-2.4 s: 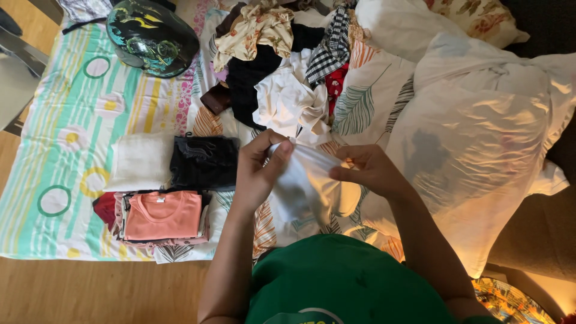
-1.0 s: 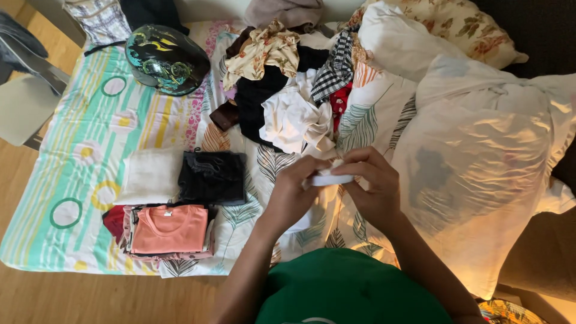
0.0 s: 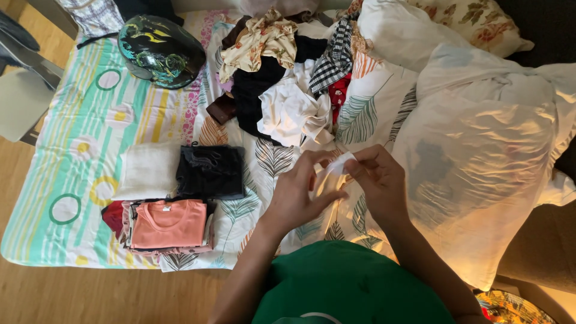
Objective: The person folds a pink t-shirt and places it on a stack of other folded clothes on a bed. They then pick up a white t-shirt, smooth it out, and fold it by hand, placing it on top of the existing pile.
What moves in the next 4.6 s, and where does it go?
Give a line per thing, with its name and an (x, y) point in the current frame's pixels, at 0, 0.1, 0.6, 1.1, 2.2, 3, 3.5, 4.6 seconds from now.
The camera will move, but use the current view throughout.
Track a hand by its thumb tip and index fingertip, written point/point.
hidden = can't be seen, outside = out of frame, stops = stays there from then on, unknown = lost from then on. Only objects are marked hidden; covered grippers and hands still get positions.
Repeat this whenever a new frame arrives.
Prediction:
white t-shirt: (331, 178) (333, 174) (342, 174) (344, 171) (332, 183) (330, 185) (317, 199) (315, 184)
left hand: (347, 197)/(332, 156) (337, 179)/(325, 157) (341, 177)/(334, 167) (337, 174)/(330, 163) (327, 169)/(321, 164) (329, 175)/(326, 167) (328, 177)/(325, 169) (317, 187)/(310, 161)
right hand: (349, 165)/(352, 162) (349, 168)/(352, 163) (350, 171)/(351, 157) (350, 170)/(358, 155) (343, 169)/(336, 158) (331, 176)/(332, 167) (330, 177)/(333, 149) (340, 168)/(341, 161)

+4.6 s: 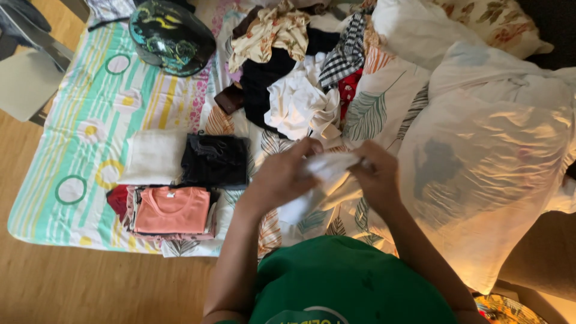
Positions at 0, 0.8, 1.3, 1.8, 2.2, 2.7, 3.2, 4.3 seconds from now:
white t-shirt: (322, 180) (331, 171) (326, 177) (326, 175) (314, 173) (300, 173) (315, 173) (321, 183)
left hand: (325, 184)/(319, 156) (314, 168)/(305, 145) (317, 164)/(328, 152) (306, 156)/(306, 142) (298, 158)/(303, 140) (289, 148)/(288, 138) (306, 166)/(310, 149) (315, 179)/(308, 165)
right hand: (348, 166)/(350, 158) (372, 141)/(368, 139) (327, 166)/(328, 153) (352, 154)/(354, 151) (339, 170)/(342, 138) (333, 173)/(325, 151) (325, 178)/(326, 137) (332, 177)/(335, 168)

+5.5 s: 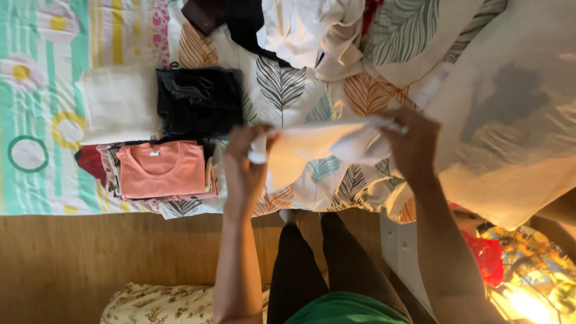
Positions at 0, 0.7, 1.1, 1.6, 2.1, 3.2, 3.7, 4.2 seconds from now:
white t-shirt: (322, 148) (306, 128) (303, 141) (303, 133) (300, 137) (295, 137) stops
left hand: (277, 136)/(272, 130) (278, 191)/(278, 185) (271, 197)/(270, 188) (258, 170)/(249, 163) (238, 170)/(238, 162) (223, 159)/(215, 156) (214, 159)/(207, 158) (219, 158)/(208, 155)
right hand: (382, 130)/(377, 115) (341, 191)/(338, 179) (339, 203)/(338, 198) (351, 189)/(356, 169) (362, 161)/(373, 162) (273, 181)/(270, 164) (278, 171)/(276, 157) (284, 159)/(280, 146)

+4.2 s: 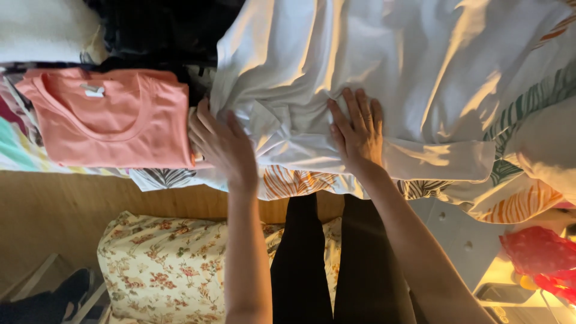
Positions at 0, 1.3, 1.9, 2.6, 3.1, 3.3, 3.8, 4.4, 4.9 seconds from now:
white t-shirt: (364, 83) (367, 92) (360, 97) (361, 94) (363, 96) (358, 94) (359, 95) (367, 92) (366, 98)
left hand: (223, 108)/(202, 103) (222, 147)/(230, 144) (227, 124)/(216, 121) (214, 119)/(207, 119) (226, 120)/(217, 124) (225, 123)/(214, 120) (357, 152)/(355, 125) (354, 171)/(325, 168) (338, 158)/(330, 151)
right hand: (335, 124)/(333, 99) (350, 155)/(363, 135) (290, 133)/(300, 125) (298, 144)/(303, 127) (358, 159)/(370, 138) (384, 162)/(399, 148) (388, 156)/(401, 144) (477, 178)/(509, 180) (501, 189)/(497, 188)

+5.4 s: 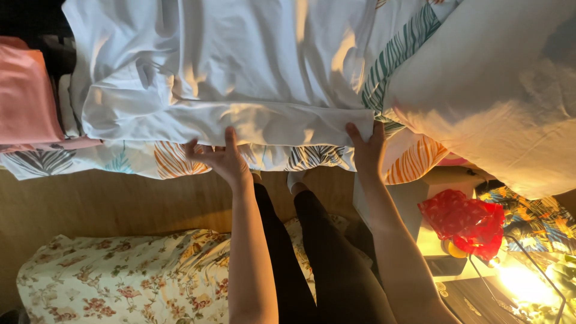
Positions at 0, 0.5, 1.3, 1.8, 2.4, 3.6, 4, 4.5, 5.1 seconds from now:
white t-shirt: (227, 67) (240, 73) (238, 69) (232, 63) (208, 58) (212, 59) (208, 60) stops
left hand: (228, 128)/(196, 137) (249, 147)/(216, 135) (209, 132)/(192, 119) (113, 135)/(108, 138) (144, 119)/(116, 92) (117, 124)/(88, 96) (105, 122)/(83, 106) (106, 110)/(89, 104) (86, 123)/(84, 118)
right hand: (350, 125)/(361, 124) (374, 132)/(397, 117) (293, 124)/(296, 101) (220, 128)/(221, 114) (163, 122)/(175, 92) (178, 140)/(181, 137) (177, 133)/(182, 119) (177, 120)/(184, 117) (177, 126)/(185, 102)

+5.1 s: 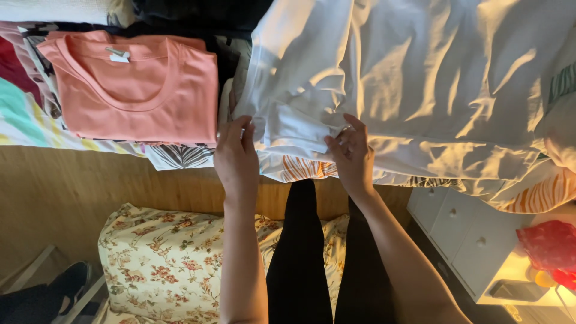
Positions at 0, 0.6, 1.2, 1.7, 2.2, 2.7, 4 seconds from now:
white t-shirt: (394, 81) (394, 82) (391, 82) (397, 79) (404, 81) (388, 83) (412, 91)
left hand: (250, 126)/(247, 119) (269, 137)/(247, 125) (251, 136)/(239, 130) (280, 106)/(267, 107) (313, 129)/(297, 100) (335, 127)/(313, 100) (362, 129)/(360, 109)
right hand: (329, 139)/(345, 116) (322, 137)/(330, 119) (325, 132)/(330, 116) (327, 135)/(333, 128) (347, 144)/(354, 133) (420, 150)/(426, 128) (532, 152)/(530, 146)

